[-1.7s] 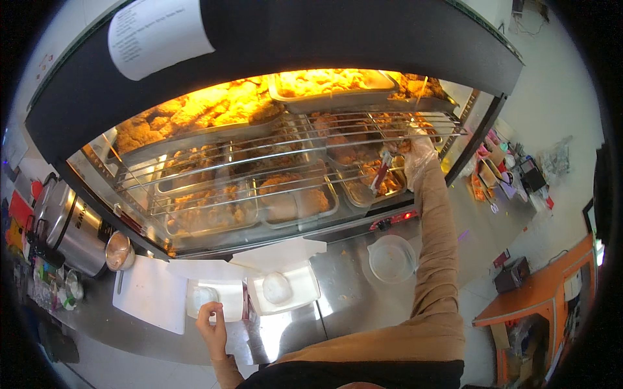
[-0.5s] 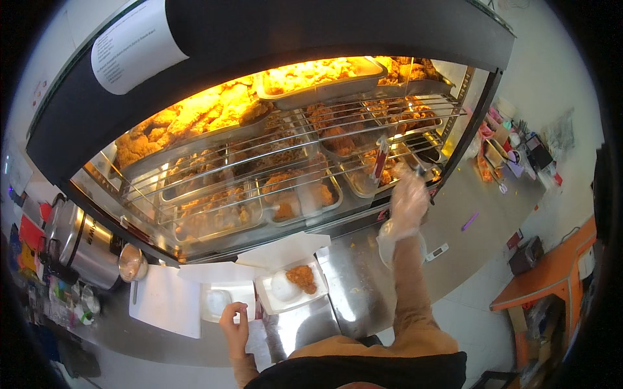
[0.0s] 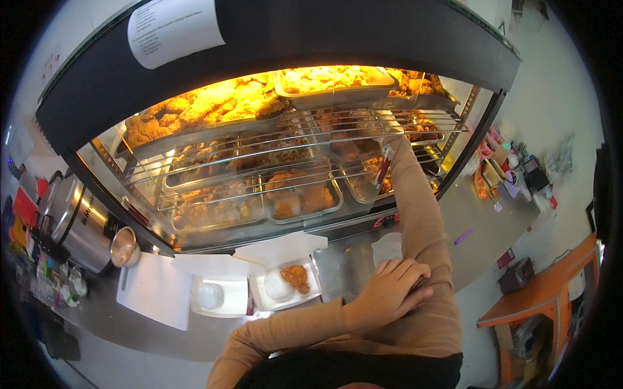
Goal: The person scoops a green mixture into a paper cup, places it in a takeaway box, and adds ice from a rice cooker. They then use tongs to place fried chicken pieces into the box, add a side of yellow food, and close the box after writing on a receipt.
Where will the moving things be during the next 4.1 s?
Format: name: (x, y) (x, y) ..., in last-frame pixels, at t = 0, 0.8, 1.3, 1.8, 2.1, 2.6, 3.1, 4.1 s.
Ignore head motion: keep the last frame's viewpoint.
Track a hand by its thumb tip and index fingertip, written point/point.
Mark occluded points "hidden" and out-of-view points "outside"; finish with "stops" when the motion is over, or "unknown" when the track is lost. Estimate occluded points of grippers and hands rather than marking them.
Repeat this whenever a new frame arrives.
craggy fried chicken piece: hidden hidden (405, 171) (224, 293) (237, 289) (217, 295) hidden hidden
left hand: (423, 289)/(425, 274) (380, 311)/(379, 319) (288, 307)/(294, 311) (199, 323)/(204, 322) (190, 317)/(191, 313) (210, 310)/(199, 294) (209, 325)/(198, 301) (272, 313)/(264, 300)
right hand: (379, 135)/(379, 130) (402, 140)/(401, 138) (428, 171)/(418, 164) (224, 298)/(226, 292) (239, 296)/(242, 286) (234, 279)/(258, 268) (236, 292)/(237, 284) (404, 145)/(409, 142)

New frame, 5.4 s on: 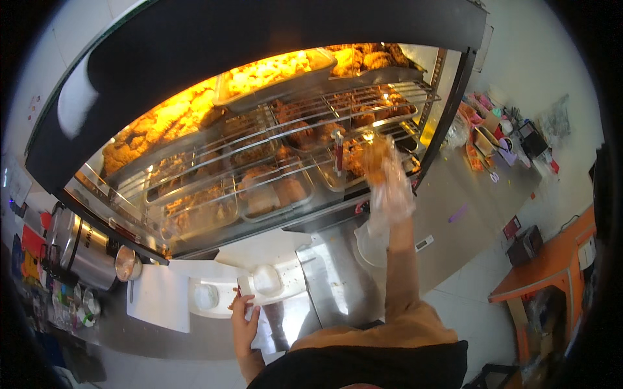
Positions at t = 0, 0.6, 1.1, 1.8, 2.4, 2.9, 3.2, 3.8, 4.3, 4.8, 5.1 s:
golden fried chicken piece: hidden hidden hidden hidden hidden hidden hidden (354, 227) (230, 300) stops
left hand: (257, 310)/(251, 300) (266, 316)/(259, 307) (273, 308)/(267, 297) (277, 310)/(271, 300) (276, 308)/(271, 299) (273, 304)/(267, 293) (274, 307)/(267, 296) (267, 315)/(262, 307) (217, 331)/(211, 322) (191, 303)/(161, 293) (143, 255)/(138, 252)
right hand: (384, 163)/(380, 147) (352, 161)/(357, 147) (322, 188)/(320, 183) (340, 172)/(348, 166) (290, 280)/(285, 274) (307, 184)/(317, 175) (300, 186)/(311, 178) (342, 236)/(357, 218) (238, 293)/(223, 289) (175, 292)/(184, 263) (187, 335)/(176, 317)

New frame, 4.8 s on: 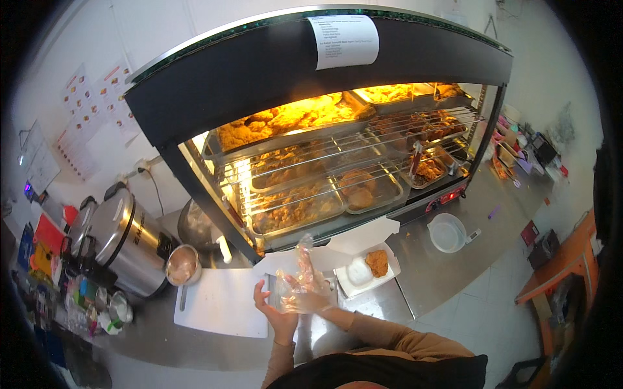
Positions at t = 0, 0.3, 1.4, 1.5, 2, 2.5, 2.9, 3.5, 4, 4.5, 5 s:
white takeaway box with rice: (297, 282) (297, 282) (306, 289) (306, 292) (375, 295) (467, 218) (470, 213) (484, 203) stops
white takeaway box with rice: (366, 267) (366, 267) (366, 275) (366, 278) (438, 277) (501, 209) (491, 195) (506, 182) stops
printed paper receipt: hidden hidden (246, 284) (250, 288) (324, 287) (409, 259) (462, 233) (511, 201) (511, 174) (511, 155) (526, 164)
clear packet of brown sauce: hidden hidden hidden hidden hidden hidden (508, 169) (516, 166) (502, 181) stops
clear packet of brown sauce: hidden hidden hidden hidden hidden hidden hidden hidden hidden (508, 117) (489, 121)
left hand: (297, 296)/(263, 287) (219, 253)/(209, 252) (273, 275)/(266, 272) (278, 280)/(273, 284) (345, 284)/(338, 294) (455, 206)/(447, 214) (461, 209)/(455, 218) (511, 200)/(509, 200) (515, 177)/(508, 172) (517, 159)/(509, 151) (527, 163)/(522, 161)
right hand: (282, 284)/(293, 253) (274, 337)/(265, 318) (397, 270)/(396, 273) (398, 273)/(398, 276) (470, 269)/(468, 272) (514, 205)/(514, 209) (502, 188)/(500, 189) (516, 173)/(511, 171) (500, 188)/(495, 180) (514, 132)/(513, 131) (492, 126)/(491, 124)

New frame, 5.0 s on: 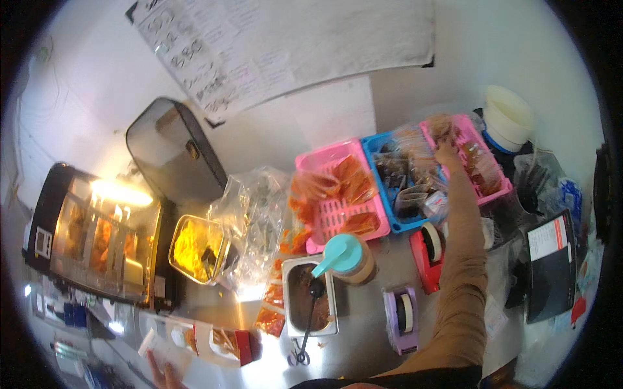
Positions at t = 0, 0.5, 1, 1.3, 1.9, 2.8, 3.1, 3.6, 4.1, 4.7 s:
printed paper receipt: (164, 358) (161, 366) (149, 352) (137, 343) (126, 316) (136, 320) (143, 312) (203, 329) (164, 318) (181, 325)
clear packet of brown sauce: (440, 127) (447, 200) hidden hidden hidden hidden hidden hidden hidden hidden
clear packet of green seaweed: hidden hidden hidden hidden hidden (307, 201) (262, 236) (232, 339) stops
clear packet of green seaweed: hidden hidden hidden hidden hidden hidden hidden (292, 211) (260, 225) hidden
left hand: (168, 360)/(152, 347) (165, 375)/(145, 362) (158, 372)/(141, 346) (149, 362)/(129, 336) (123, 333)/(129, 310) (126, 335)/(135, 314) (151, 335)/(144, 311) (217, 343)/(203, 328) (176, 329)/(170, 317) (193, 335)/(186, 325)
right hand: (441, 142)/(447, 136) (467, 220)/(469, 193) (210, 330)/(207, 328) (200, 251)/(196, 251) (295, 214)/(284, 193) (295, 213)/(298, 208) (230, 273)/(234, 263) (275, 219)/(279, 216) (239, 233)/(238, 231) (210, 257)/(216, 245)

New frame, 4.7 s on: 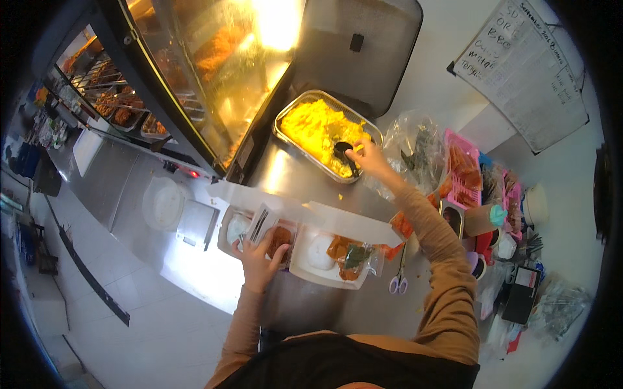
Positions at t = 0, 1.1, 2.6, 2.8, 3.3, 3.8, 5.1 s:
printed paper receipt: (261, 226) (85, 127) (127, 196) (139, 215) (294, 245) (272, 249) (179, 257)
black plastic scoop: (345, 153) (339, 128) (345, 133) (337, 139) (364, 156) (330, 233) (333, 135)
sliding glass warmer door: hidden (78, 93) (142, 118) stops
left hand: (282, 244)/(274, 228) (93, 110)/(88, 116) (120, 202)/(123, 188) (129, 221)/(132, 207) (319, 263)/(289, 238) (304, 266)/(272, 244) (190, 259)/(172, 254)
right hand: (348, 155)/(357, 146) (342, 130)/(339, 123) (345, 142)/(344, 136) (340, 144)/(338, 138) (378, 162)/(366, 163) (339, 251)/(336, 231) (341, 146)/(335, 135)

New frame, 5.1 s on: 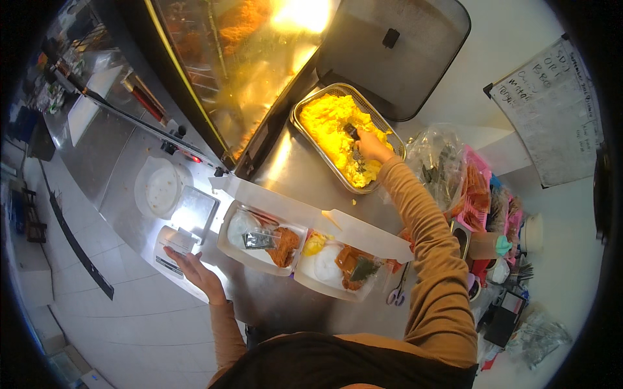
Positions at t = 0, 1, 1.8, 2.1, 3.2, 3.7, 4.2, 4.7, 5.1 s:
printed paper receipt: (173, 252) (203, 206) (202, 212) (190, 232) (334, 337) (354, 320) (358, 315) stops
black plastic scoop: (352, 132) (361, 160) (252, 208) (253, 207) (355, 164) (355, 164) hidden hidden hidden
purple pen: hidden (275, 276) (275, 276) (275, 276) (275, 276) (281, 292) (327, 328) (332, 331) (342, 335)
left hand: (186, 256)/(166, 247) (237, 213)/(203, 195) (235, 220)/(204, 198) (211, 240)/(183, 226) (319, 322)/(317, 305) (272, 294)/(272, 286) (319, 316)/(318, 315) (328, 315)/(324, 318) (337, 320)/(337, 322)
right hand: (359, 145)/(355, 132) (378, 165)/(368, 165) (264, 219)/(256, 216) (270, 222)/(256, 207) (343, 336)/(359, 301) (352, 319)/(361, 305) (337, 328)/(359, 301) (337, 328)/(361, 300) unknown

